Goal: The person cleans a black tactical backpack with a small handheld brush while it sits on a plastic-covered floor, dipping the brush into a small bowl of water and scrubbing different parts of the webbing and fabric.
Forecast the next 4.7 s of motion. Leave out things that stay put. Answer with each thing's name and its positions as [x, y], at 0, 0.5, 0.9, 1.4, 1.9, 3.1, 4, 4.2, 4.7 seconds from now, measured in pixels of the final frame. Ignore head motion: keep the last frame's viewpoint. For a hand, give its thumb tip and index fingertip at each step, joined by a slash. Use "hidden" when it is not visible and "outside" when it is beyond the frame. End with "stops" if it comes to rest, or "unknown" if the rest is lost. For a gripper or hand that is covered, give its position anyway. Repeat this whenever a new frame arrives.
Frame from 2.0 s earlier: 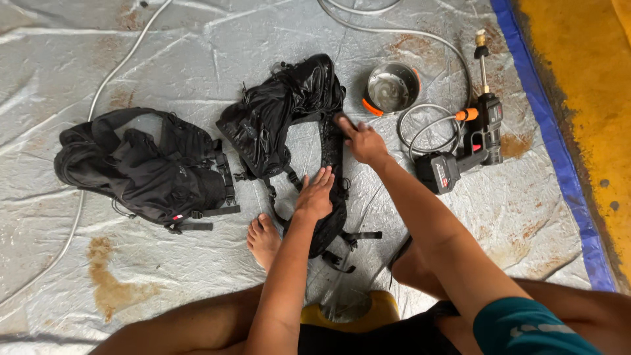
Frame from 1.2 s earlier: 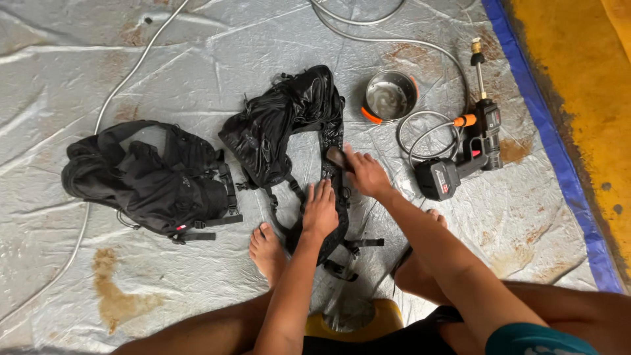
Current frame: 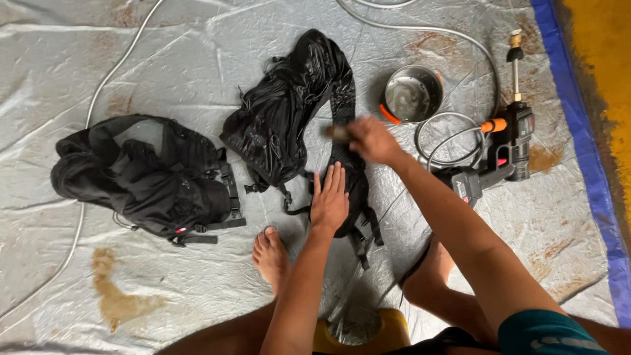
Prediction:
small brown scrub brush: [340, 132] [353, 124] [339, 158] [350, 157] [346, 140] [402, 97] [356, 152] [353, 143] [352, 139]
left hand: [347, 193]/[344, 170] [344, 201]/[344, 173] [346, 200]/[345, 172] [344, 201]/[343, 172] [343, 201]/[343, 172] [342, 204]/[341, 169] [343, 211]/[347, 184] [337, 214]/[345, 190] [340, 217]/[348, 191]
right hand: [348, 147]/[347, 126] [355, 143]/[364, 123] [351, 173]/[346, 148] [360, 175]/[361, 152] [352, 156]/[356, 134] [393, 112]/[413, 99] [364, 162]/[360, 135] [359, 159]/[356, 138] [357, 155]/[351, 135]

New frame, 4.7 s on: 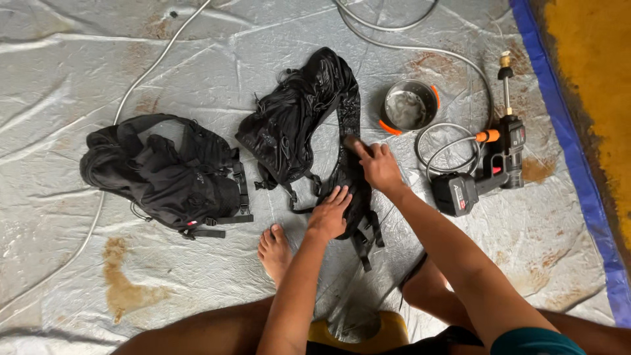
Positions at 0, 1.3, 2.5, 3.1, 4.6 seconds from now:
small brown scrub brush: [356, 146] [349, 158] [352, 166] [368, 174] [389, 179]
left hand: [343, 219]/[351, 195] [344, 219]/[350, 195] [343, 220]/[351, 196] [349, 222]/[350, 195] [346, 216]/[362, 184]
right hand: [360, 161]/[355, 143] [355, 172]/[340, 160] [359, 180]/[350, 172] [373, 190]/[367, 177] [367, 191]/[369, 190]

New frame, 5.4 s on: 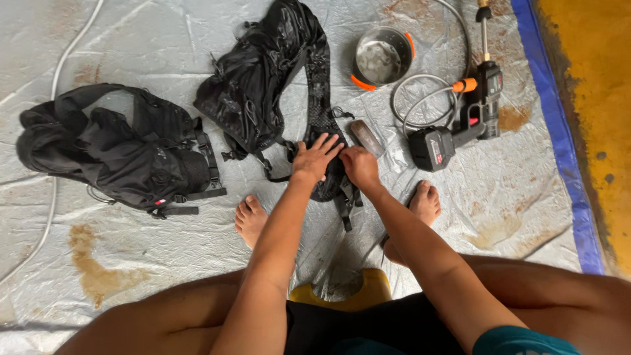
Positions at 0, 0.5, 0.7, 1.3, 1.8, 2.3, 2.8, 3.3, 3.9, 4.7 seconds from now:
small brown scrub brush: [367, 138] [367, 138] [367, 138] [367, 138] [367, 138] [367, 138] [367, 138] [361, 125] [372, 60] [332, 106]
left hand: [322, 178]/[342, 146] [323, 178]/[338, 151] [323, 176]/[333, 159] [319, 177]/[327, 174] [316, 180]/[328, 167] [317, 160]/[312, 161] [318, 154]/[307, 156] [337, 162]/[328, 135] [339, 156]/[332, 126] [330, 174]/[317, 152]
right hand: [341, 155]/[341, 155] [336, 166]/[337, 165] [334, 168]/[335, 168] [327, 189]/[329, 190] [319, 194]/[325, 191] [334, 191]/[333, 172] [335, 175]/[338, 170] [360, 142]/[369, 118] [375, 75]/[376, 54] [339, 122]/[334, 103]

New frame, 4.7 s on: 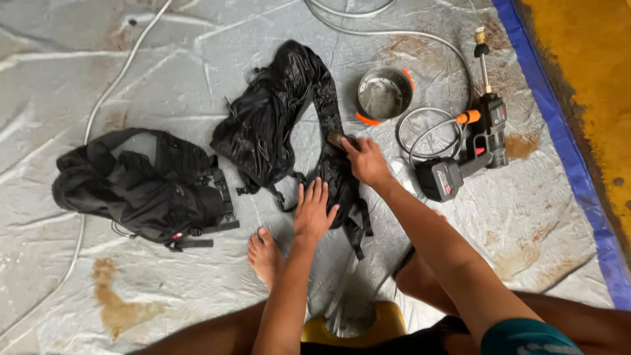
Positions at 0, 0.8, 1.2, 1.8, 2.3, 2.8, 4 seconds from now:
small brown scrub brush: [339, 141] [357, 138] [336, 185] [344, 163] [337, 157] [339, 165] [329, 170]
right hand: [347, 155]/[341, 138] [354, 156]/[357, 134] [345, 197]/[331, 181] [354, 183]/[341, 161] [342, 177]/[336, 153] [345, 184]/[340, 163] [339, 184]/[328, 170]

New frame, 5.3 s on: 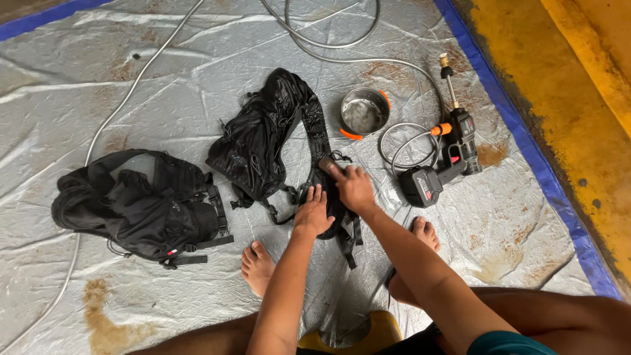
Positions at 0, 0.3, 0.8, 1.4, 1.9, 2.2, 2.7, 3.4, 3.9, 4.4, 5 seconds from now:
small brown scrub brush: [330, 168] [328, 162] [306, 156] [323, 173] [322, 173] [316, 172] [339, 145] [356, 115] [329, 146] [323, 135] [307, 184]
left hand: [334, 217]/[324, 193] [334, 216]/[323, 193] [334, 216]/[323, 190] [328, 212]/[324, 194] [330, 214]/[324, 193] [331, 213]/[324, 192] [332, 206]/[325, 183] [329, 208]/[321, 179] [321, 220]/[310, 196] [325, 226]/[310, 196] [324, 226]/[309, 196]
right hand: [336, 185]/[329, 167] [330, 184]/[318, 168] [315, 172]/[308, 154] [331, 187]/[321, 172] [327, 185]/[317, 172] [326, 185]/[315, 173] [341, 161]/[354, 130] [360, 124]/[358, 113] [331, 163]/[328, 145] [323, 154]/[324, 133] [317, 196]/[307, 187]

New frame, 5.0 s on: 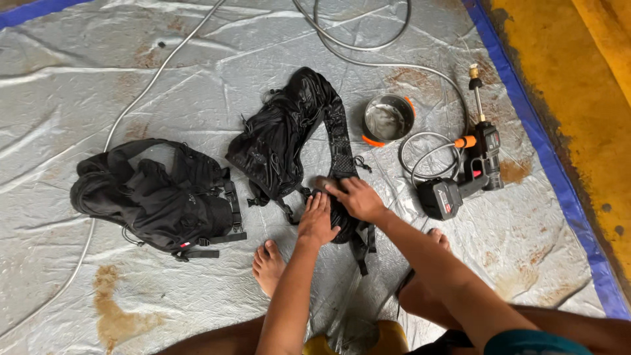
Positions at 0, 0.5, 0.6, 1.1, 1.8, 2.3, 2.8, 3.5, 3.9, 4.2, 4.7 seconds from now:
small brown scrub brush: [327, 185] [329, 188] [346, 169] [350, 175] [352, 173] [365, 172] [352, 172] [350, 170] [341, 151] [344, 161] [345, 160]
left hand: [340, 229]/[328, 198] [339, 231]/[326, 206] [336, 228]/[327, 204] [338, 234]/[326, 205] [335, 230]/[327, 203] [355, 214]/[359, 182] [350, 218]/[343, 193] [342, 184]/[340, 167] [341, 192]/[339, 171] stops
right hand: [337, 198]/[327, 189] [339, 203]/[328, 191] [351, 187]/[346, 170] [357, 192]/[349, 175] [359, 189]/[350, 171] [366, 190]/[364, 171] [360, 188]/[351, 173] [351, 187]/[354, 168] [340, 170]/[339, 151] [346, 178]/[343, 162] [346, 177]/[345, 160]

